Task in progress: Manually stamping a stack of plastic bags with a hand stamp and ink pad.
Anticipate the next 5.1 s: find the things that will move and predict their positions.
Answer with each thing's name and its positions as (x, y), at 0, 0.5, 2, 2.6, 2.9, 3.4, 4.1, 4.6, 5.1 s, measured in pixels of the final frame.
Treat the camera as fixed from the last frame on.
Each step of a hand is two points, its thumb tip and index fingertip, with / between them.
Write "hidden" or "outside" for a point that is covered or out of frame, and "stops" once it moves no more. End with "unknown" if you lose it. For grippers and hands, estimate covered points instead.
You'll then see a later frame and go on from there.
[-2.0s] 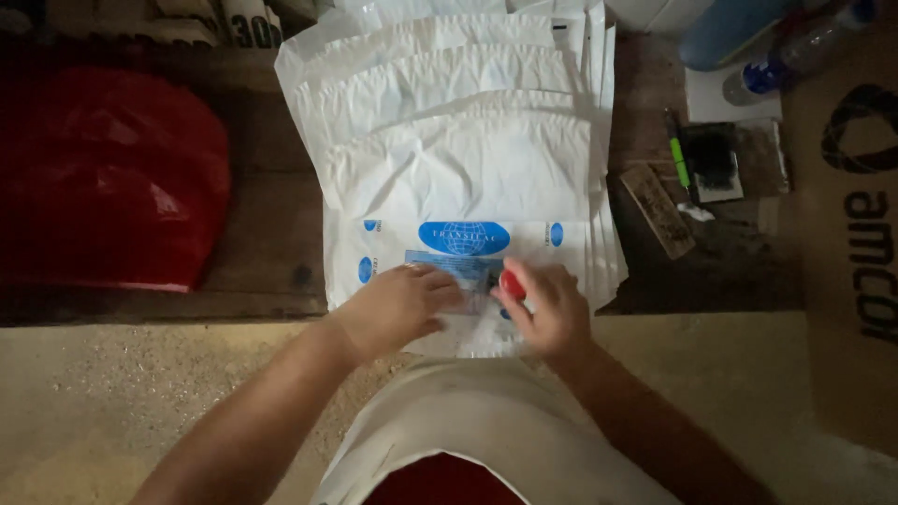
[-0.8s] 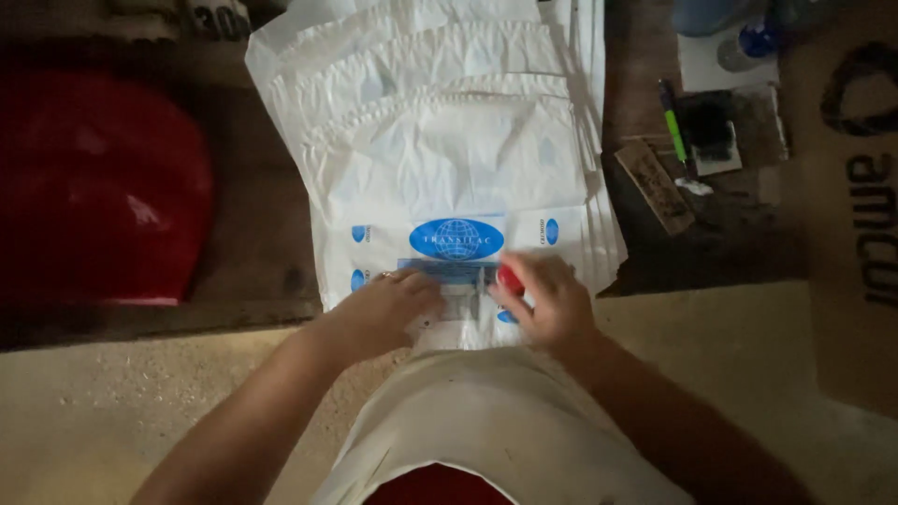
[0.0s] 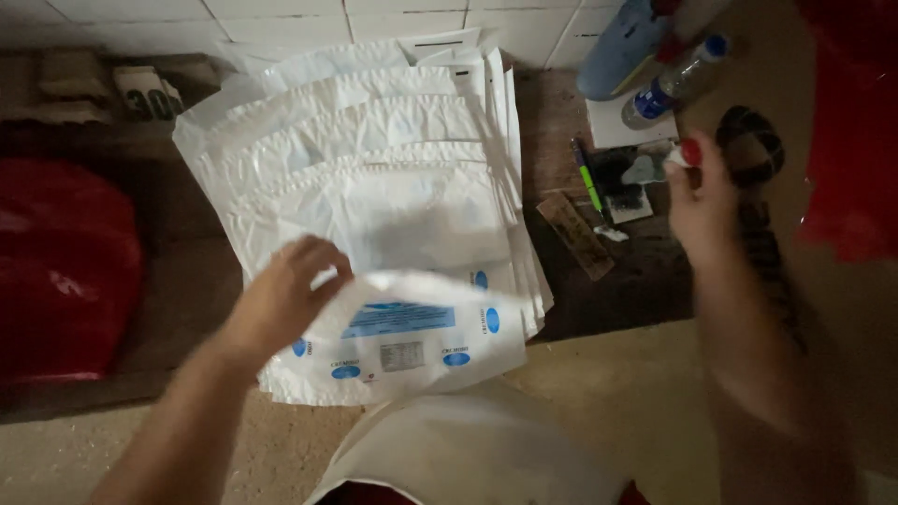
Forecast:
hand stamp with red and white handle: (659, 164) (637, 149) (431, 337) (538, 354) (540, 372) (423, 317) (534, 348) (553, 356) (458, 344)
white plastic bag with blue logo: (407, 278) (386, 193) (386, 193) (386, 193) (386, 193) hidden hidden hidden hidden
white plastic bag with blue logo: (400, 344) (400, 344) (400, 344) (374, 336) (373, 337) (349, 226) (349, 226) (349, 226) hidden
white plastic bag with blue logo: hidden hidden hidden hidden hidden (374, 342) (384, 327) (390, 321) (364, 241)
left hand: (344, 278)/(345, 276) (355, 268)/(360, 251) (356, 413)/(375, 372) (343, 387)/(345, 385) (331, 343)/(331, 333) (371, 326)/(377, 298) (366, 346)/(372, 340) (359, 351)/(365, 332) (250, 223)/(204, 198)
right hand: (673, 165)/(688, 131) (646, 152)/(657, 120) (424, 345)/(434, 315) (559, 366)/(587, 329) (560, 392)/(591, 348) (417, 328)/(426, 298) (550, 360)/(579, 320) (574, 369)/(601, 332) (457, 353)/(473, 318)

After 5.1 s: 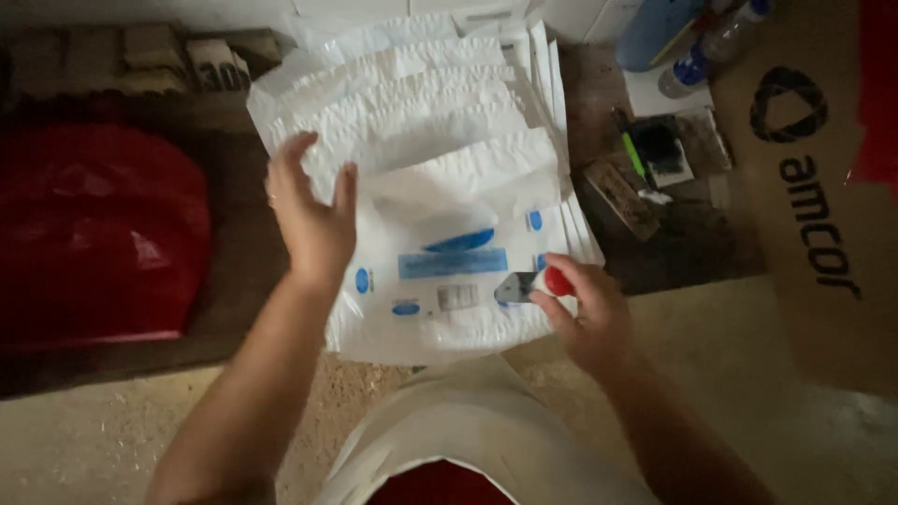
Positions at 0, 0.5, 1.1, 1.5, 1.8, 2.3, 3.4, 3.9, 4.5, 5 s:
hand stamp with red and white handle: (535, 285) (531, 242) (604, 277) (548, 289) (503, 270) (602, 283) (587, 297) (505, 285) (733, 164) (685, 115)
white plastic bag with blue logo: (449, 288) (449, 288) (454, 285) (455, 191) (454, 194) (454, 194) hidden hidden hidden hidden
white plastic bag with blue logo: hidden hidden hidden hidden hidden hidden (454, 292) (454, 292) (462, 282) (476, 192)
left hand: (345, 166)/(311, 137) (434, 371)/(427, 344) (442, 305)/(444, 301) (360, 177)/(336, 148) (428, 339)/(443, 305) (420, 289)/(420, 281) (363, 214)/(363, 209) (424, 361)/(449, 325) (410, 297)/(425, 280) (456, 238)/(473, 215)
right hand: (533, 294)/(549, 258) (537, 252)/(551, 223) (627, 284)/(646, 249) (550, 314)/(564, 279) (499, 282)/(507, 248) (628, 286)/(647, 251) (616, 293)/(628, 260) (496, 294)/(505, 262) (760, 163)/(791, 138) (695, 118)/(709, 86)

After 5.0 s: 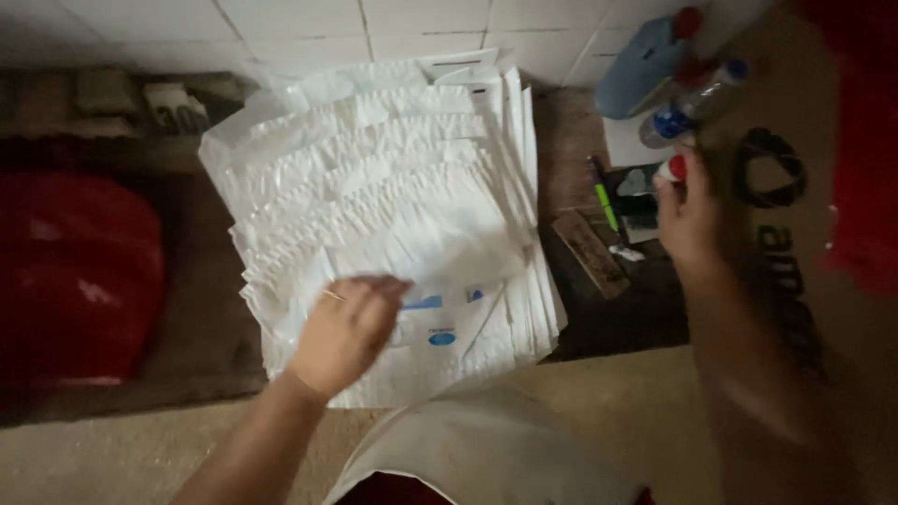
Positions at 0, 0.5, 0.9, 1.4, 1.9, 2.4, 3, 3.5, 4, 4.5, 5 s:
hand stamp with red and white handle: (652, 175) (641, 178) (420, 315) (501, 304) (546, 333) (419, 303) (491, 315) (428, 317) (685, 186) (652, 171) (651, 168)
white plastic bag with blue logo: (414, 260) (363, 250) (363, 250) (363, 250) (363, 250) hidden hidden hidden hidden hidden hidden
white plastic bag with blue logo: hidden (404, 331) (404, 331) (395, 326) (386, 329) (400, 263) (397, 260) hidden hidden hidden hidden
white plastic bag with blue logo: hidden hidden hidden hidden hidden hidden hidden (385, 340) (400, 311) (407, 241) (396, 246)
left hand: (392, 306)/(410, 284) (387, 369)/(382, 321) (364, 362)/(370, 325) (377, 338)/(379, 332) (349, 315)/(350, 313) (359, 282)/(344, 252) (371, 300)/(373, 297) (394, 387)/(408, 360) (378, 344)/(369, 349) (405, 309)/(372, 241) (388, 330)/(377, 285)
right hand: (662, 179)/(677, 148) (655, 178)/(686, 147) (415, 328)/(419, 291) (512, 319)/(543, 275) (572, 342)/(592, 304) (410, 310)/(415, 280) (501, 324)/(520, 284) (425, 323)/(431, 292) (698, 191)/(729, 158) (662, 174)/(683, 143) (659, 169)/(677, 136)

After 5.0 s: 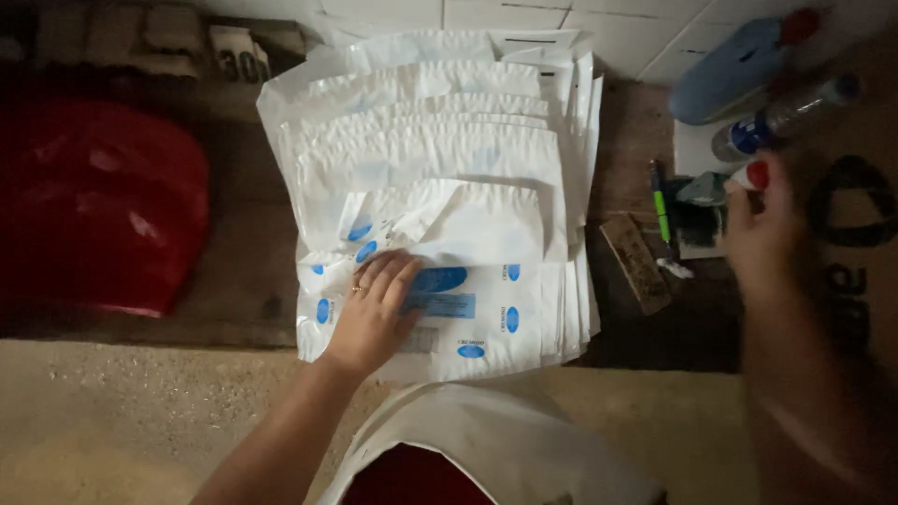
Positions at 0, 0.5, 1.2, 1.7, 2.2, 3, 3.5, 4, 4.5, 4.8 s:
hand stamp with red and white handle: (724, 184) (480, 333) (578, 361) (486, 348) (524, 289) (486, 292) (568, 337) (477, 317) (596, 312) (603, 360)
white plastic bag with blue logo: (432, 316) (432, 316) (425, 317) (444, 222) (429, 235) hidden hidden hidden hidden hidden
left hand: (420, 310)/(417, 264) (408, 345)/(410, 288) (395, 353)/(400, 352) (377, 223)/(374, 217) (416, 336)/(417, 323) (446, 363)/(460, 339) (434, 304)/(432, 292) (441, 357)/(451, 345) (441, 347)/(447, 332) (437, 321)/(429, 316)
right hand: (734, 186)/(761, 154) (478, 347)/(488, 310) (599, 379)/(634, 340) (488, 360)/(502, 326) (532, 290)/(559, 257) (478, 298)/(492, 264) (585, 346)/(611, 314) (477, 327)/(481, 298) (609, 319)/(643, 285) (619, 381)/(653, 341)

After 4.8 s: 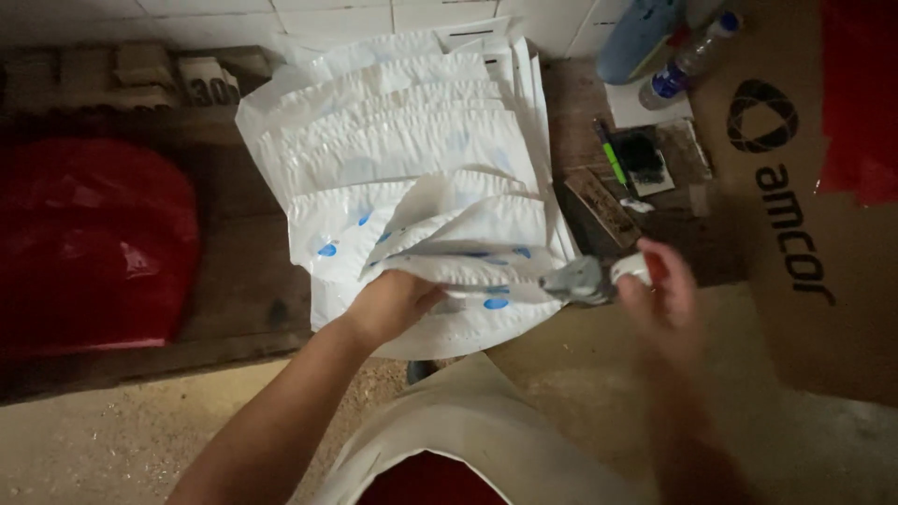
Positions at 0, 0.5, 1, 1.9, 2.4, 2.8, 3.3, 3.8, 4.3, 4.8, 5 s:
hand stamp with red and white handle: (603, 276) (489, 263) (630, 185) (661, 125) (514, 256) (539, 222) (510, 277) (550, 232) (539, 274) (520, 218) (624, 158)
white plastic bag with blue logo: hidden hidden hidden (461, 272) (461, 272) (457, 278) (446, 195) (446, 198) hidden hidden hidden
left hand: (449, 284)/(438, 285) (450, 275)/(451, 213) (427, 311)/(435, 294) (412, 238)/(407, 247) (448, 266)/(457, 212) (443, 315)/(440, 304) (389, 190)/(381, 186) (450, 332)/(450, 307) (414, 241)/(411, 241) (449, 319)/(457, 287) (447, 310)/(446, 295)
right hand: (622, 286)/(640, 250) (481, 276)/(487, 240) (648, 186)/(671, 156) (668, 126)/(684, 92) (508, 274)/(510, 236) (548, 234)/(566, 192) (502, 292)/(514, 257) (563, 232)/(579, 199) (541, 283)/(560, 254) (524, 221)/(533, 186) (628, 162)/(650, 129)

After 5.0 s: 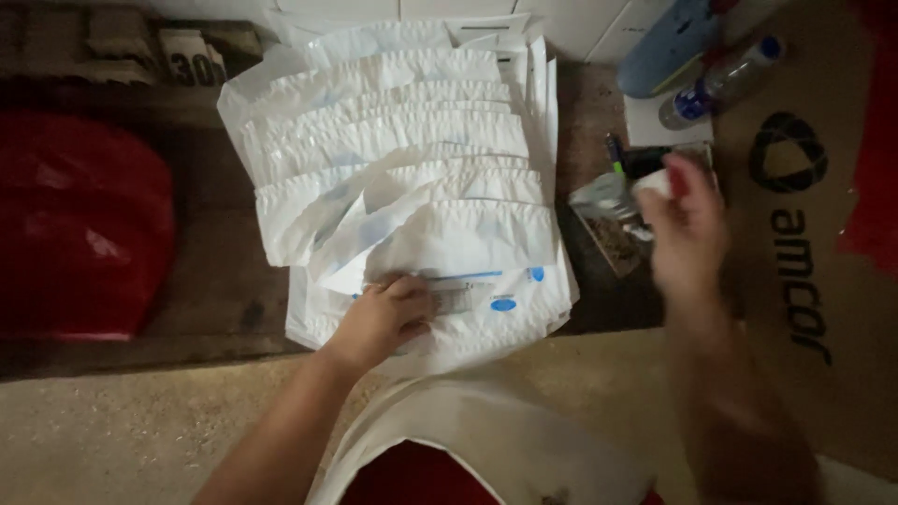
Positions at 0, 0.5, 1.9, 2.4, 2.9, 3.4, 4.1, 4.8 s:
hand stamp with red and white handle: (629, 191) (678, 152) (554, 258) (542, 302) (502, 269) (655, 253) (661, 263) (729, 175)
white plastic bag with blue logo: hidden hidden hidden (443, 301) (443, 301) (446, 302) (448, 300) (463, 222)
left hand: (426, 330)/(426, 314) (411, 300)/(414, 304) (427, 318)/(433, 304) (426, 236)/(416, 228) (439, 337)/(448, 316) (427, 337)/(424, 326) (424, 303)/(429, 307) (394, 228)/(392, 232)
right hand: (632, 196)/(661, 164) (689, 154)/(703, 124) (571, 252)/(585, 224) (543, 318)/(561, 279) (505, 267)/(514, 240) (628, 271)/(656, 255) (649, 237)/(662, 237) (723, 184)/(757, 153)

